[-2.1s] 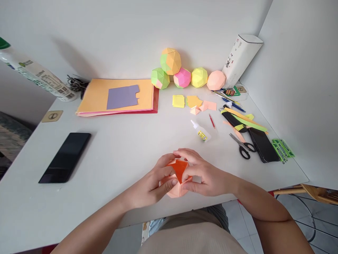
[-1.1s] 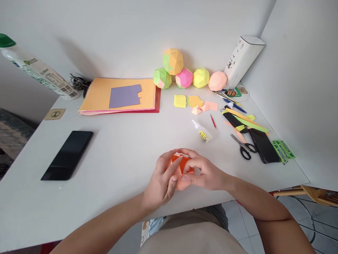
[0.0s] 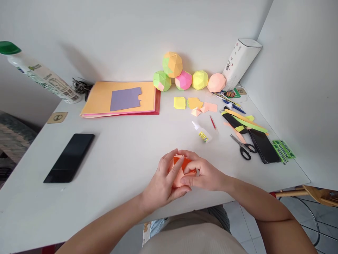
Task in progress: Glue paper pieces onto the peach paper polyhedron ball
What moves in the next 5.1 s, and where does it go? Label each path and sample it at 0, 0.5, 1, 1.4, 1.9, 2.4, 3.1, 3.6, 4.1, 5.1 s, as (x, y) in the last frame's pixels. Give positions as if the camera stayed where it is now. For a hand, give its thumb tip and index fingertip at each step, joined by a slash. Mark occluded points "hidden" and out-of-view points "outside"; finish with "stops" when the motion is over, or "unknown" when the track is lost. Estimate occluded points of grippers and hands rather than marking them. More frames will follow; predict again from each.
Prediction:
peach paper polyhedron ball with an opening: (181, 172) (180, 168) (180, 168) (180, 165) (181, 168) (185, 169) (181, 170) (186, 170) (183, 173) (177, 162)
small glue bottle with yellow label: (201, 133) (201, 133) (201, 133) (201, 133) (201, 133) (201, 133) (201, 133) (201, 133) (201, 133) (193, 141)
left hand: (188, 188)/(186, 158) (187, 182)/(180, 152) (188, 186)/(183, 155) (183, 178)/(175, 148) (175, 169)/(176, 149) (170, 161)/(174, 148) (170, 165)/(175, 150) (176, 173)/(181, 154) (177, 173)/(178, 178) (171, 158)/(175, 169)
right hand: (180, 182)/(185, 182) (181, 175)/(189, 175) (180, 187)/(186, 183) (181, 177)/(188, 177) (191, 164)/(185, 164) (189, 168)/(190, 169) (190, 171)/(191, 169) (189, 170)/(191, 173) (191, 161)/(189, 162) (201, 141)/(201, 131)

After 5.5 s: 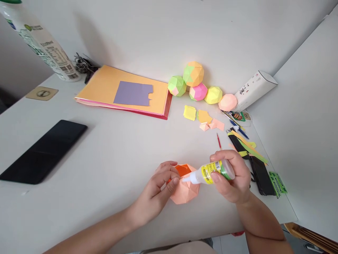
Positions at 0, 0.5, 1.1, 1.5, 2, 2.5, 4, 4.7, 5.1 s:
small glue bottle with yellow label: (210, 173) (211, 175) (210, 175) (212, 179) (213, 181) (213, 187) (212, 193) (215, 196) (216, 198)
right hand: (211, 171)/(213, 163) (211, 173)/(214, 166) (211, 175)/(215, 169) (211, 178)/(216, 174) (212, 181)/(217, 175) (214, 192)/(219, 190) (212, 197)/(216, 201) (214, 198)/(217, 202) (215, 199)/(218, 202)

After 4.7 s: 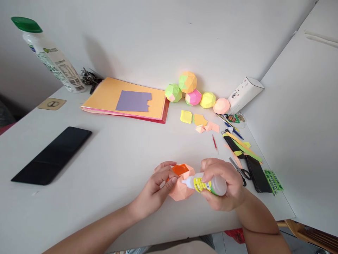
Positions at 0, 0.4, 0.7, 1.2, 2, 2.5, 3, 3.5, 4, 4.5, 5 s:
peach paper polyhedron ball with an opening: (181, 183) (181, 183) (181, 185) (184, 196) (182, 207) (184, 208) stops
small glue bottle with yellow label: (204, 183) (206, 185) (213, 166) (206, 155) stops
left hand: (177, 176)/(178, 189) (177, 176)/(178, 189) (177, 177)/(174, 191) (179, 187)/(178, 198) (184, 202)/(179, 216) (183, 203)/(183, 219) (182, 202)/(183, 218) (181, 202)/(183, 217) (181, 202)/(182, 216) (180, 203)/(182, 219) (182, 203)/(184, 217)
right hand: (205, 187)/(205, 187) (206, 188)/(206, 187) (219, 164)/(220, 156) (205, 160)/(213, 163) (188, 208)/(189, 210) (191, 207)/(191, 209) (193, 204)/(191, 211) (194, 206)/(186, 210) (195, 206)/(189, 214) (194, 205)/(189, 216) (195, 206)/(190, 217)

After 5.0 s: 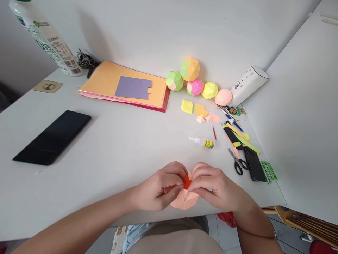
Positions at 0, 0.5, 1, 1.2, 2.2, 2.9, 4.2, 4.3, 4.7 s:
peach paper polyhedron ball with an opening: (184, 190) (184, 191) (183, 192) (184, 190) (184, 186) (183, 184) (184, 187) (184, 188) (186, 169)
left hand: (182, 185)/(184, 198) (181, 185)/(183, 199) (181, 187)/(185, 198) (177, 194)/(186, 198) (181, 188)/(187, 190) (184, 187)/(193, 186) (186, 188)/(195, 187) (187, 188)/(196, 187) (184, 186)/(179, 148)
right hand: (194, 189)/(189, 197) (193, 186)/(191, 197) (191, 187)/(189, 197) (191, 185)/(190, 195) (190, 179)/(183, 184) (189, 179)/(181, 185) (186, 185)/(179, 182) (186, 185)/(179, 184) (195, 168)/(191, 169)

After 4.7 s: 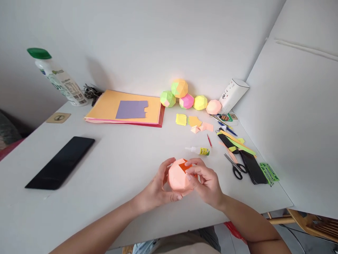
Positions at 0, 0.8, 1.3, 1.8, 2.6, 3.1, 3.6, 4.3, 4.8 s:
peach paper polyhedron ball with an opening: (182, 177) (181, 176) (183, 177) (180, 176) (176, 167) (172, 163) (174, 163) (179, 170) (181, 172)
left hand: (182, 194)/(176, 159) (178, 188)/(179, 163) (181, 191)/(175, 161) (181, 192)/(173, 159) (178, 179)/(168, 153) (175, 172)/(164, 151) (175, 174)/(165, 151) (180, 183)/(173, 156) (180, 186)/(174, 156)
right hand: (190, 175)/(186, 176) (185, 179)/(184, 178) (201, 171)/(191, 170) (195, 161)/(182, 164) (194, 159)/(187, 160) (246, 165)/(257, 164) unknown

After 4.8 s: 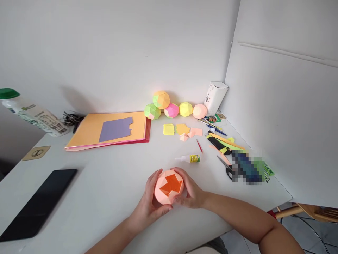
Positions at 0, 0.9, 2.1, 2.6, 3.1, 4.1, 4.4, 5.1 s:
left hand: (170, 203)/(161, 171) (162, 199)/(162, 174) unknown
right hand: (173, 204)/(173, 170) (181, 180)/(171, 172) (181, 178)/(171, 173) (181, 178)/(171, 173) (181, 178)/(171, 173) (172, 200)/(170, 194) (171, 194)/(172, 198) (172, 190)/(171, 195)

